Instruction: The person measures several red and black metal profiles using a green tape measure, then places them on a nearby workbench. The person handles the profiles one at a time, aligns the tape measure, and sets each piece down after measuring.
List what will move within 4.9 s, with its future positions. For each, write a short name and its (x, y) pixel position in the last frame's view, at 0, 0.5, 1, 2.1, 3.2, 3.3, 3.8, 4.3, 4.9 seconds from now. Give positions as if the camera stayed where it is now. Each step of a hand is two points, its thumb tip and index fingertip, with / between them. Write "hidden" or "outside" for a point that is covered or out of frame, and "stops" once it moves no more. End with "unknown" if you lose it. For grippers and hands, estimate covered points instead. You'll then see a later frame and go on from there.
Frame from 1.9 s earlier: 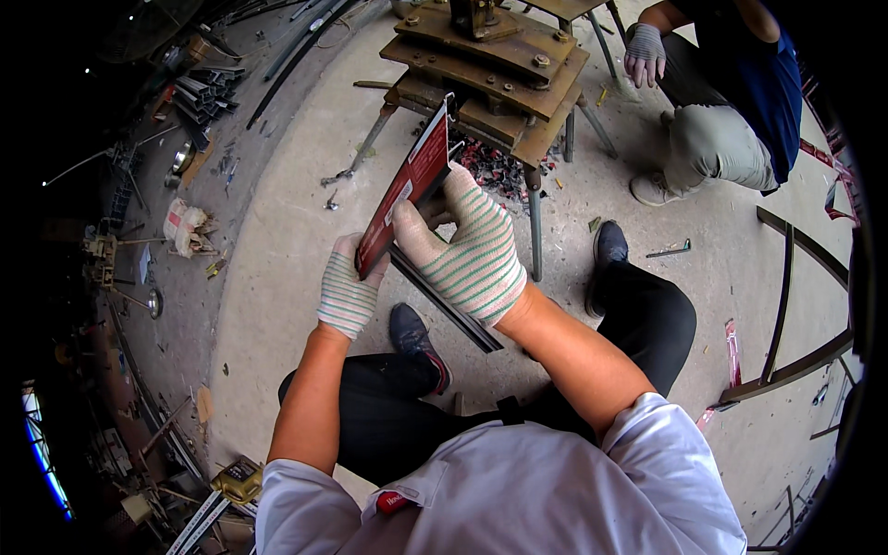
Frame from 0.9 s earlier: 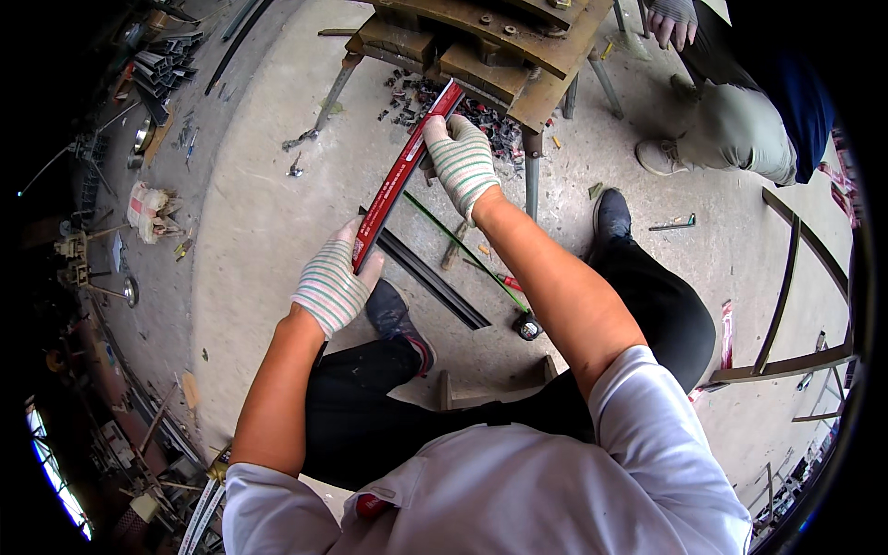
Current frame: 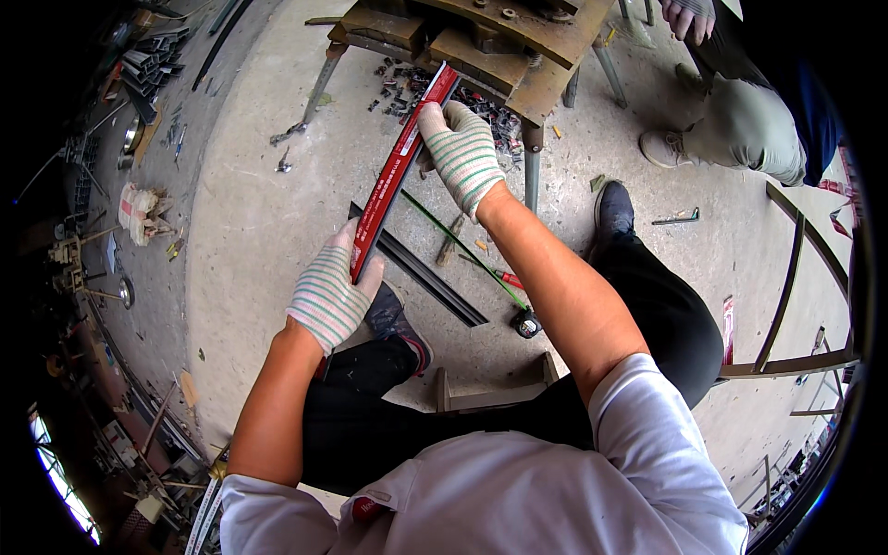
red and black metal profile: (384, 187) (385, 183) (385, 177) (385, 168) (384, 173) (386, 172) (379, 183) (370, 204) (372, 205)
left hand: (375, 261)/(354, 218) (371, 253)/(353, 212) (371, 236)/(357, 200) (375, 219)/(359, 187) (382, 212)/(362, 180) (383, 211)/(363, 179) (387, 218)/(369, 187) (341, 195)/(342, 193) (375, 244)/(355, 222)
right hand: (423, 104)/(420, 125) (426, 97)/(421, 122) (431, 87)/(422, 113) (432, 85)/(422, 111) (466, 67)/(434, 77) (467, 67)/(435, 77) (468, 67)/(437, 77) stops

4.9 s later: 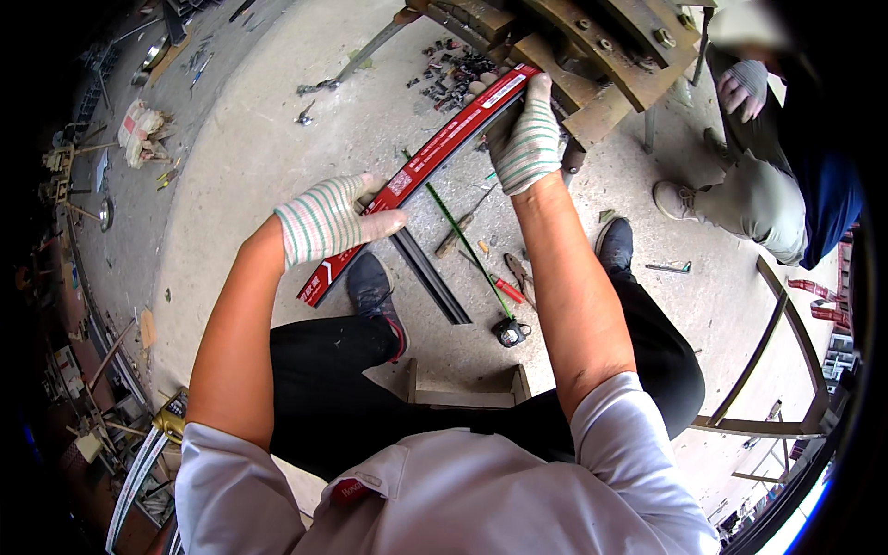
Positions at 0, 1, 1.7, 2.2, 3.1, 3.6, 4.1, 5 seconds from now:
red and black metal profile: (408, 178) (421, 165) (417, 166) (415, 172) (410, 167) (412, 170) (413, 173) (365, 180)
left hand: (404, 218)/(383, 190) (400, 225)/(378, 191) (402, 221)/(373, 184) (401, 220)/(374, 179) (400, 212)/(375, 186) (407, 218)/(373, 178) (401, 217)/(374, 182) (332, 236)/(322, 194)
right hand: (548, 76)/(507, 74) (542, 78)/(505, 79) (542, 78)/(506, 77) (546, 78)/(508, 76) (540, 75)/(501, 78) (533, 74)/(503, 78) (521, 72)/(500, 82) (415, 132)/(406, 136)

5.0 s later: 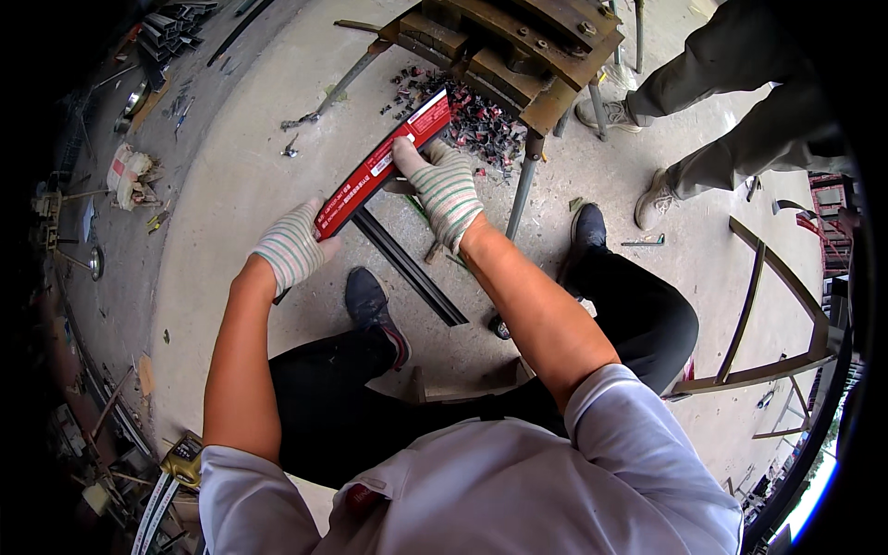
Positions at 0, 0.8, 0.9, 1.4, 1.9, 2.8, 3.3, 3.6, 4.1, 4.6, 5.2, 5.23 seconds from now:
red and black metal profile: (361, 185) (273, 212) (279, 205) (276, 164) (225, 113) (287, 108) (291, 131) (327, 187) (334, 204) (333, 195) (333, 179) (330, 180)
green tape measure: (457, 255) (451, 245) (449, 240) (452, 216) (420, 123) (333, 123) (326, 123) (352, 171) (358, 204) stops
left hand: (333, 241)/(320, 206) (259, 135)/(246, 143) (262, 129)/(254, 132) (244, 108)/(245, 107) (209, 94)/(244, 86) (235, 97)/(305, 86) (228, 96)/(301, 83) (209, 100)/(286, 81) (183, 103)/(259, 88) (189, 92)/(262, 81) (199, 85)/(268, 79) (197, 86)/(266, 80)
right hand: (403, 135)/(393, 142) (489, 335)/(512, 309) (491, 333)/(513, 308) (496, 317)/(501, 305) (508, 292)/(500, 271) (477, 322)/(451, 285) (475, 323)/(450, 289) (467, 321)/(452, 284) (463, 319)/(450, 271) (457, 320)/(449, 278) stops

